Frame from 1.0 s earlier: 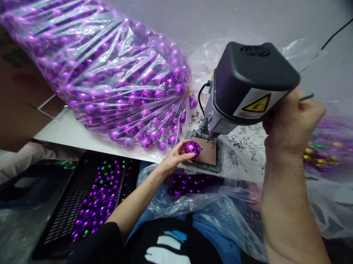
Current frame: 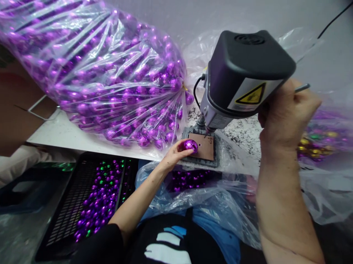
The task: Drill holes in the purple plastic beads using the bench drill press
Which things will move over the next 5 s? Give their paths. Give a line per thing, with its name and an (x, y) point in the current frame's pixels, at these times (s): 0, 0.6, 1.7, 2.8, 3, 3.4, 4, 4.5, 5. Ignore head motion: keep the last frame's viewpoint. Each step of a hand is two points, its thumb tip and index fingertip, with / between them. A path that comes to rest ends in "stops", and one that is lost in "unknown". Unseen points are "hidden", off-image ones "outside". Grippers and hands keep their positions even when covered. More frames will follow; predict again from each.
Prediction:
drill press feed lever with red grip: (292, 91) (292, 90) hidden hidden (293, 109) (297, 92) (294, 89) (288, 79) (289, 79)
shiny purple bead: (191, 146) (199, 141) (203, 142) (203, 142) (202, 142) hidden hidden hidden hidden
shiny purple bead: hidden hidden hidden hidden hidden hidden (184, 135) (190, 142) (199, 142)
left hand: (194, 149)/(191, 140) (202, 148)/(201, 134) (206, 146)/(204, 138) (207, 146)/(203, 137) (207, 145)/(202, 137) (198, 166)/(194, 148) (185, 134)/(184, 127) (195, 142)/(190, 136) (203, 147)/(200, 136)

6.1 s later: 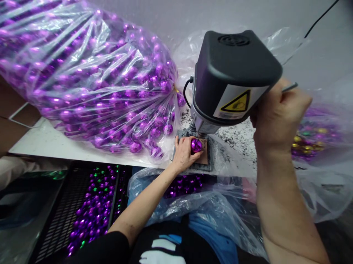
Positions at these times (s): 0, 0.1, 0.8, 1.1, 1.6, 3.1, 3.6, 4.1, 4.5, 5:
drill press feed lever with red grip: (281, 91) (280, 111) (244, 147) (239, 147) (288, 101) hidden hidden hidden (274, 129) (249, 145)
shiny purple bead: (196, 145) (197, 146) (197, 146) (197, 146) (188, 166) hidden hidden hidden hidden hidden
shiny purple bead: hidden hidden hidden hidden hidden (189, 142) (193, 144) (197, 146) stops
left hand: (200, 151)/(196, 140) (200, 151)/(196, 140) (200, 151)/(196, 140) (200, 151)/(196, 140) (196, 173)/(188, 153) (193, 146)/(188, 137) (196, 150)/(192, 137) (201, 151)/(196, 140) stops
right hand: (267, 78)/(260, 104) (267, 94)/(256, 116) (239, 142)/(232, 137) (232, 144)/(229, 139) (270, 82)/(253, 108) unknown

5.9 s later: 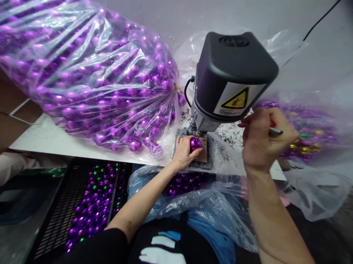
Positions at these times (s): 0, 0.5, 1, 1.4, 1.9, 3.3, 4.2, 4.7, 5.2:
drill press feed lever with red grip: (268, 128) (271, 123) (273, 123) (274, 120) (273, 121) (271, 120) stops
shiny purple bead: (196, 144) (190, 161) (183, 177) hidden hidden hidden hidden hidden hidden
shiny purple bead: hidden hidden hidden hidden hidden (181, 148) (170, 148) hidden hidden
left hand: (199, 148)/(195, 138) (194, 164)/(192, 150) (191, 185)/(184, 167) (180, 177)/(178, 166) (161, 150)/(161, 148) (183, 151)/(182, 141) (161, 141)/(174, 147) (121, 148)/(116, 141) (149, 129)/(150, 127)
right hand: (259, 107)/(245, 125) (259, 103)/(247, 120) (261, 102)/(248, 117) (262, 102)/(248, 115) (260, 102)/(247, 117) (260, 98)/(247, 117) (259, 98)/(248, 118) (258, 99)/(248, 115) (256, 99)/(247, 116)

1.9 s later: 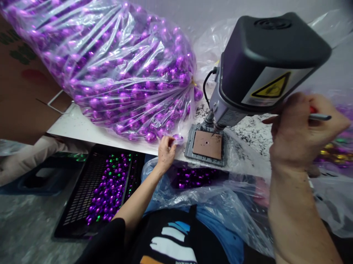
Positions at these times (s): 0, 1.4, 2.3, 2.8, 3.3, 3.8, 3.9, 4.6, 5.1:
drill press feed lever with red grip: (309, 115) (309, 113) (311, 111) (312, 112) (309, 111) (311, 112) (312, 111) (319, 88) (323, 84)
shiny purple bead: hidden (195, 142) (184, 141) hidden hidden hidden hidden hidden hidden
shiny purple bead: hidden hidden hidden hidden hidden (182, 120) (184, 120) (199, 136) (207, 139)
left hand: (174, 143)/(174, 141) (198, 145)/(196, 136) (176, 133)/(187, 141) (138, 138)/(133, 132) (163, 122)/(164, 121) (165, 120)/(167, 113) (179, 121)/(182, 115) (201, 132)/(199, 130) (211, 144)/(208, 131)
right hand: (296, 93)/(276, 111) (297, 88)/(276, 110) (296, 88)/(278, 112) (294, 89)/(277, 109) (291, 90)/(276, 109) (294, 88)/(278, 110) (295, 88)/(278, 109) (300, 69)/(286, 98) (306, 63)/(283, 94)

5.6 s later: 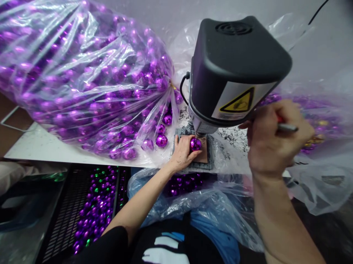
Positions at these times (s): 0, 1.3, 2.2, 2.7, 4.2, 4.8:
drill press feed lever with red grip: (276, 125) (253, 150) (285, 117) (291, 95) hidden hidden
shiny purple bead: (162, 140) (162, 140) (163, 139) (183, 147) (185, 142) (192, 144)
left hand: (199, 150)/(195, 138) (200, 150)/(196, 138) (163, 142)/(164, 132) (183, 146)/(184, 142) (190, 144)/(186, 135) (198, 149)/(193, 137)
right hand: (262, 104)/(251, 123) (245, 137)/(235, 133) (274, 95)/(250, 116) (273, 76)/(251, 103) unknown

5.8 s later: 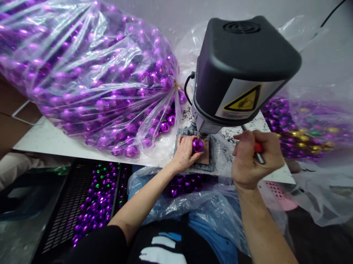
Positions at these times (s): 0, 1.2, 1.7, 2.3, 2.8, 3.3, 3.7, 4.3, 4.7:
drill press feed lever with red grip: (255, 147) (295, 108) (297, 102) (292, 100) (292, 93) (294, 89) (293, 89) (273, 138) (253, 149)
shiny purple bead: (198, 145) (192, 153) hidden hidden hidden hidden hidden hidden hidden
shiny purple bead: (164, 127) (164, 127) (164, 127) (164, 127) (174, 137) (187, 144) (194, 146) (197, 146) (197, 146)
left hand: (201, 152)/(198, 140) (198, 159)/(194, 144) (195, 207)/(197, 198) (177, 151)/(181, 152) (175, 136)/(178, 129) (190, 145)/(187, 136) (201, 150)/(196, 138) (201, 150)/(198, 141) (201, 150)/(197, 141)
right hand: (242, 135)/(240, 140) (278, 88)/(257, 113) (275, 82)/(265, 108) (269, 82)/(264, 112) (267, 74)/(258, 102) (266, 74)/(264, 100) (267, 73)/(269, 103) (258, 119)/(250, 131) (239, 138)/(236, 136)

